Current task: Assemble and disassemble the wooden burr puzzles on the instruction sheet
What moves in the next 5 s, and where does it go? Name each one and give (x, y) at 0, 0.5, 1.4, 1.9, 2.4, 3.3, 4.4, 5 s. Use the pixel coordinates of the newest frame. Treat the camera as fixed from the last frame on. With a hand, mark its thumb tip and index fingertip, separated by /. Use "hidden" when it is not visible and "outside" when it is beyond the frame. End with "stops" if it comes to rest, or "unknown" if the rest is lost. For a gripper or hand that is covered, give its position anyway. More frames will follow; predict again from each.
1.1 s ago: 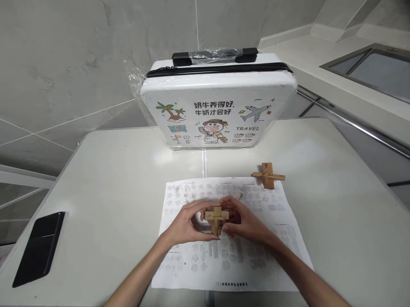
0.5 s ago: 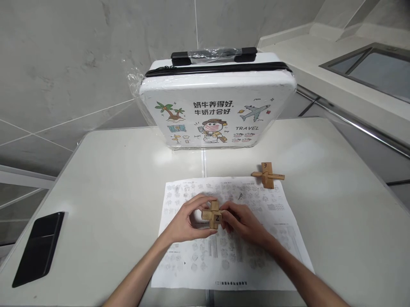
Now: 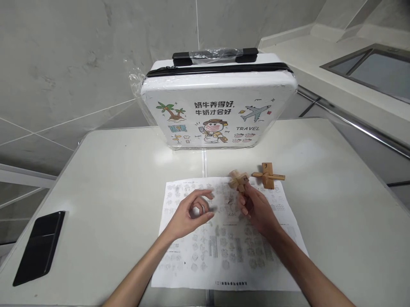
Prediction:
small six-piece wooden burr puzzle: (239, 181) (250, 175) stops
left hand: (213, 213)/(213, 194) (212, 210)/(214, 199) (211, 205)/(207, 211) (211, 209)/(199, 218) stops
right hand: (245, 183)/(240, 196) (254, 179)/(251, 183) (239, 187)/(237, 192) (238, 187)/(238, 193) (238, 187)/(238, 193) (238, 187)/(237, 193) (242, 185)/(242, 193) (270, 175)/(271, 191)

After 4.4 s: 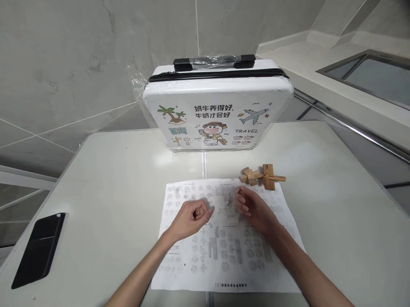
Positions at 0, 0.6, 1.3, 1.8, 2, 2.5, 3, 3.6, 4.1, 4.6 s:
flat-slat wooden cross puzzle: (269, 177) (269, 175) (270, 173) (272, 174) (275, 174) (245, 193) (212, 216) (211, 217) (222, 194) (221, 196)
notched wooden puzzle slat: hidden hidden hidden hidden hidden hidden (214, 211) (217, 215) (211, 211) (178, 186)
left hand: (212, 210)/(199, 219) (213, 210)/(200, 220) (213, 210)/(201, 220) (213, 210)/(201, 220) (213, 210)/(201, 220) (215, 215)/(209, 210) (219, 242)/(217, 197) (221, 246)/(212, 187) (208, 211)/(211, 209) (180, 186)/(178, 188)
right hand: (242, 187)/(241, 194) (268, 177)/(270, 193) (268, 175)/(267, 189) (269, 176)/(265, 180) (269, 175)/(264, 181) (231, 203)/(233, 211) (218, 228)/(225, 229) (222, 212)/(230, 227) (233, 194)/(235, 209) (232, 195)/(236, 211)

